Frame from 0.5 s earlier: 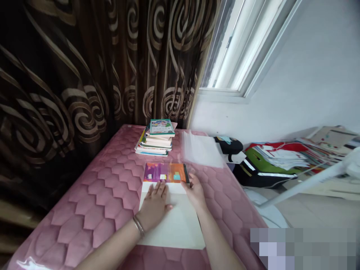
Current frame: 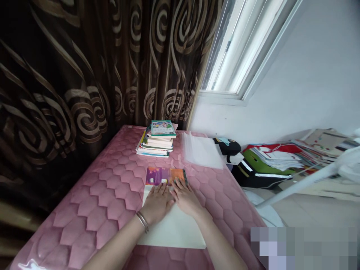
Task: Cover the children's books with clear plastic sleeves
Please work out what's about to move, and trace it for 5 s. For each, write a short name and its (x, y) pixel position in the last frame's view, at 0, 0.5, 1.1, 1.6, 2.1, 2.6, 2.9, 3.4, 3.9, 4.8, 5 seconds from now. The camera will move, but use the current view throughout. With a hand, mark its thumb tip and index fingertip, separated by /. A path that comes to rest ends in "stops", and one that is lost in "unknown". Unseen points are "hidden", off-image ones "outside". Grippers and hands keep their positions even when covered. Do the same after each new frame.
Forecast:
left hand: (173, 199)/(170, 187) (167, 179)/(165, 169) (167, 181)/(166, 170) (155, 176)/(148, 166) (166, 181)/(165, 169) (167, 179)/(163, 168) (153, 174)/(148, 166) (168, 181)/(166, 170) (165, 180)/(160, 170) (170, 201)/(167, 189) (170, 202)/(167, 190)
right hand: (172, 191)/(172, 181) (171, 190)/(172, 181) (164, 177)/(168, 170) (170, 176)/(175, 169) (164, 174)/(168, 168) (172, 175)/(176, 169) unknown

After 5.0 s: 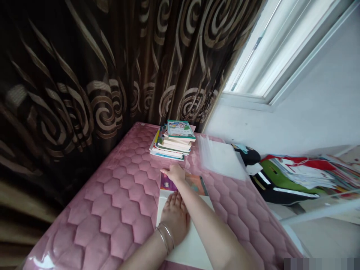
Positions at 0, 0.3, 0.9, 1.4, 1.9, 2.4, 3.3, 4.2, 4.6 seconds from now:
left hand: (188, 212)/(184, 198) (188, 212)/(183, 198) (188, 214)/(183, 197) (189, 211)/(182, 196) (188, 212)/(183, 197) (189, 211)/(182, 197) (190, 211)/(183, 195) (214, 214)/(206, 199) (214, 215)/(205, 198)
right hand: (161, 167)/(169, 170) (160, 182)/(167, 176) (159, 169)/(167, 172) (158, 187)/(165, 182) (159, 169)/(167, 173) (159, 189)/(166, 181) (184, 187)/(186, 186) (202, 190)/(206, 190) (199, 177)/(204, 182)

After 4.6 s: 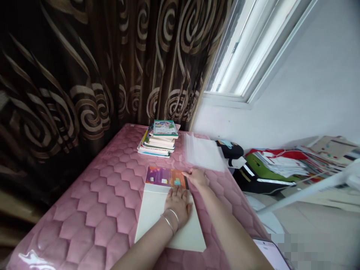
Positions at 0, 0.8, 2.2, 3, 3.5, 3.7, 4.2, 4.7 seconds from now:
left hand: (191, 202)/(186, 190) (192, 202)/(186, 190) (189, 201)/(183, 189) (162, 178)/(155, 166) (179, 222)/(177, 202) (190, 262)/(187, 223) (187, 243)/(190, 234) (136, 201)/(145, 202)
right hand: (183, 172)/(188, 176) (183, 171)/(189, 175) (179, 174)/(178, 169) (174, 176)/(174, 169) (169, 175)/(171, 171) (167, 176)/(168, 168) (172, 170)/(174, 170) (189, 192)/(188, 193)

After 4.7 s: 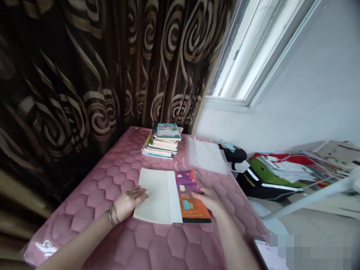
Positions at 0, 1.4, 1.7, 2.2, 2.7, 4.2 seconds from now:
orange and purple book with a clear plastic sleeve: (172, 197) (160, 197) (153, 194) stops
left hand: (142, 199)/(149, 200) (147, 180)/(153, 184) (137, 185)/(141, 192) (138, 191)/(138, 197) (138, 191)/(137, 196) (157, 188)/(155, 197)
right hand: (192, 191)/(191, 193) (167, 186)/(165, 180) (152, 201)/(155, 188) (142, 192)/(138, 182) (146, 180)/(149, 171) (145, 233)/(147, 208)

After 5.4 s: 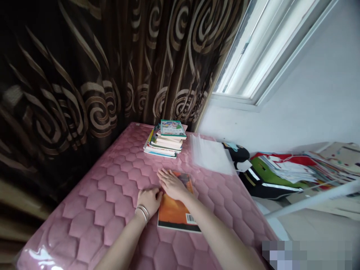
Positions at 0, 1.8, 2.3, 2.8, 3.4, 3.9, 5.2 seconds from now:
left hand: (160, 192)/(159, 197) (197, 207)/(194, 192) (158, 182)/(156, 180) unknown
right hand: (160, 182)/(156, 174) (187, 183)/(182, 182) (189, 186)/(185, 180) (188, 182)/(184, 181) (188, 182)/(183, 182) (174, 181)/(172, 172) (185, 212)/(183, 196)

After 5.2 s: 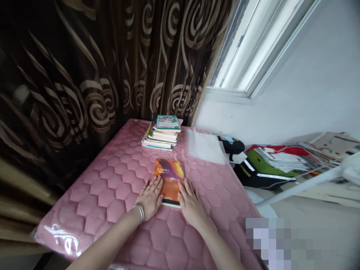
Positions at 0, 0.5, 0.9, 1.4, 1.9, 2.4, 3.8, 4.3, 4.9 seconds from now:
left hand: (162, 195)/(163, 180) (156, 203)/(157, 186) (157, 203)/(157, 187) (182, 208)/(179, 192) (179, 192)/(180, 196) (176, 188)/(177, 199) (154, 202)/(160, 188) (153, 202)/(161, 187) unknown
right hand: (178, 194)/(177, 182) (186, 198)/(181, 187) (183, 206)/(180, 191) (194, 210)/(183, 194) (193, 204)/(186, 190) (194, 205)/(186, 194) (155, 184)/(152, 175) (155, 170)/(152, 163) (180, 176)/(182, 168)

